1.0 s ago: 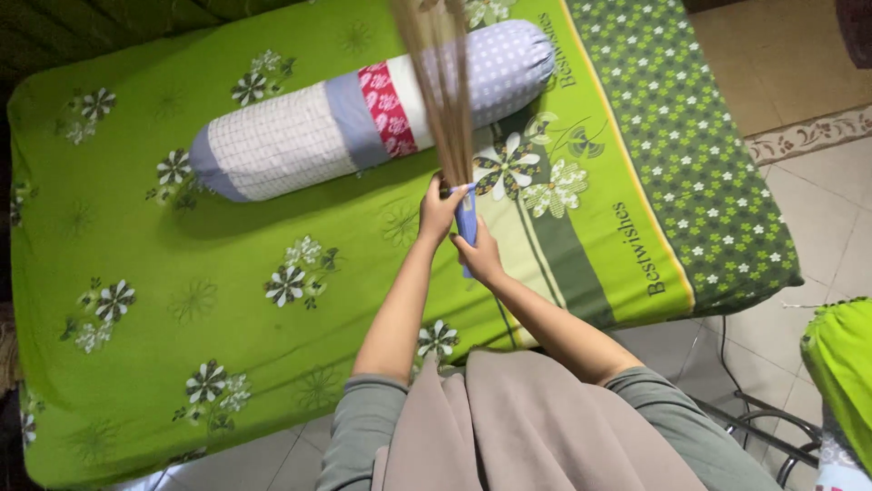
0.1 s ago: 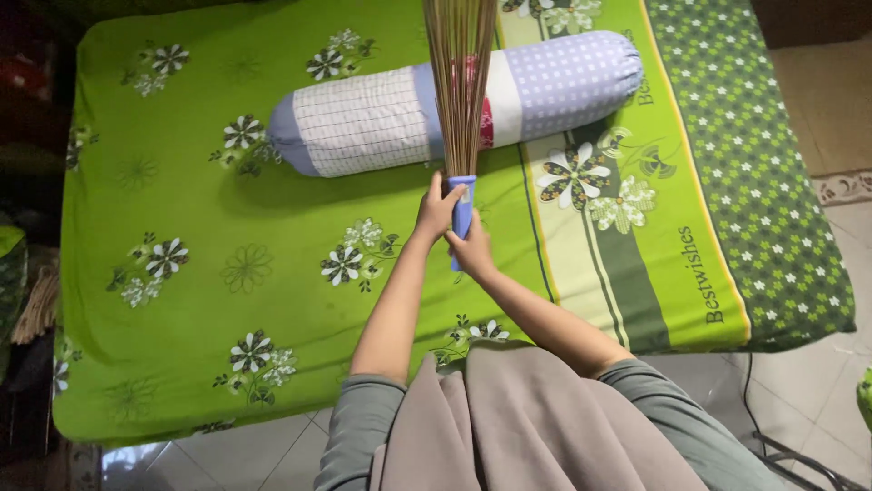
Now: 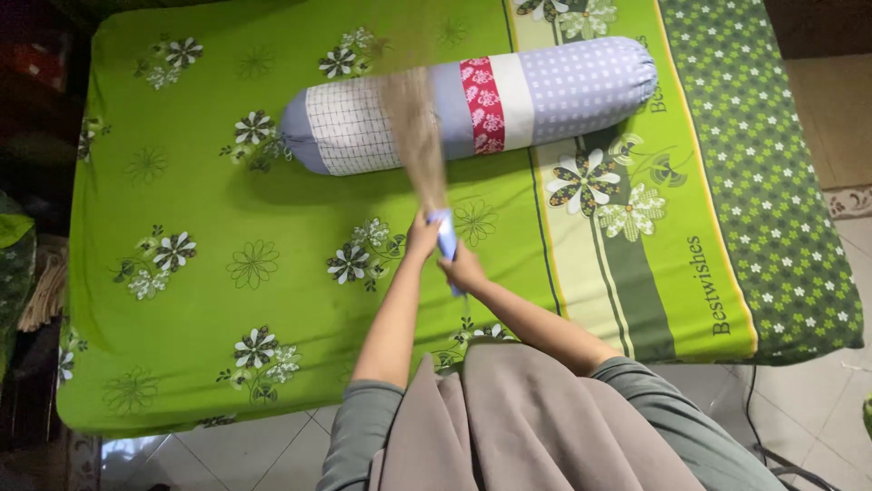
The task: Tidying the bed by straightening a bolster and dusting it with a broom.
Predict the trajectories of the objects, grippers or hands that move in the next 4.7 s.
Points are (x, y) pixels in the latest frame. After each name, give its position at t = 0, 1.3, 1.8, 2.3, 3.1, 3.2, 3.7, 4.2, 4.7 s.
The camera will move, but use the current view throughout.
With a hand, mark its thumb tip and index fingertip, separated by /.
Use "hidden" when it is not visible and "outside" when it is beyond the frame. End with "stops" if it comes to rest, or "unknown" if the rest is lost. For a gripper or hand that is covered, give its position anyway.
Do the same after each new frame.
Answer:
stick broom with blue handle: (422, 150) (394, 188) (420, 167) (434, 126) (482, 161) (502, 166) (491, 195) (522, 201) (665, 131)
left hand: (443, 217)/(431, 203) (460, 232)/(454, 228) (448, 207)/(445, 202) (452, 188)/(440, 183) (503, 229)/(494, 226) (509, 237)/(497, 234) (534, 250)/(521, 246) (566, 256)/(550, 245) (646, 203)/(632, 181)
right hand: (439, 260)/(450, 248) (484, 266)/(487, 243) (460, 248)/(468, 234) (440, 237)/(459, 219) (505, 271)/(520, 249) (498, 282)/(516, 264) (560, 294)/(566, 269) (585, 302)/(589, 275) (624, 243)/(647, 219)

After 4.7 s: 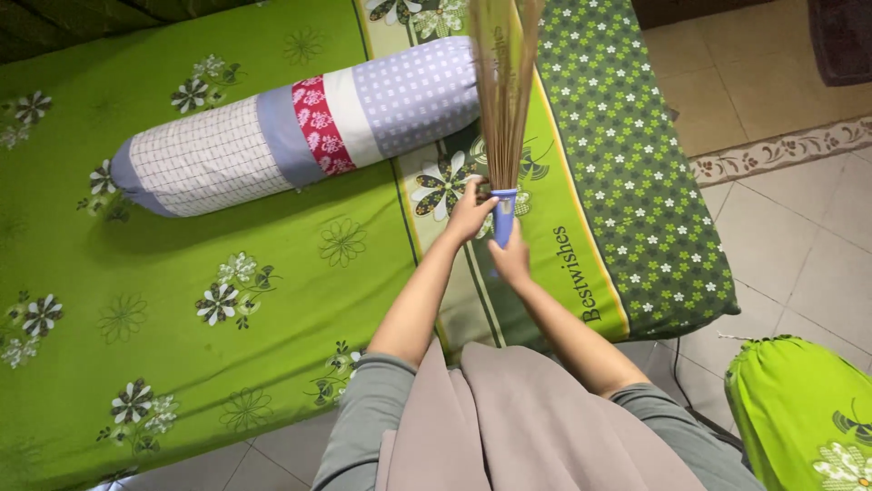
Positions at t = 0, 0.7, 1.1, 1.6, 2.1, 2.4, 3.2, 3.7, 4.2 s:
stick broom with blue handle: (504, 125) (469, 117) (381, 208) (440, 118) (361, 184) (355, 153) (345, 183) (397, 227) (504, 128)
left hand: (498, 198)/(487, 178) (479, 184)/(469, 173) (442, 235)/(434, 235) (453, 183)/(446, 177) (429, 222)/(406, 208) (373, 228)/(358, 213) (400, 270)/(389, 251) (471, 274)/(471, 270) (517, 198)/(504, 186)
right hand: (486, 240)/(507, 213) (469, 229)/(482, 209) (471, 270)/(470, 250) (453, 229)/(462, 212) (453, 262)/(451, 238) (365, 271)/(379, 252) (411, 302)/(419, 278) (493, 320)/(493, 298) (511, 242)/(527, 220)

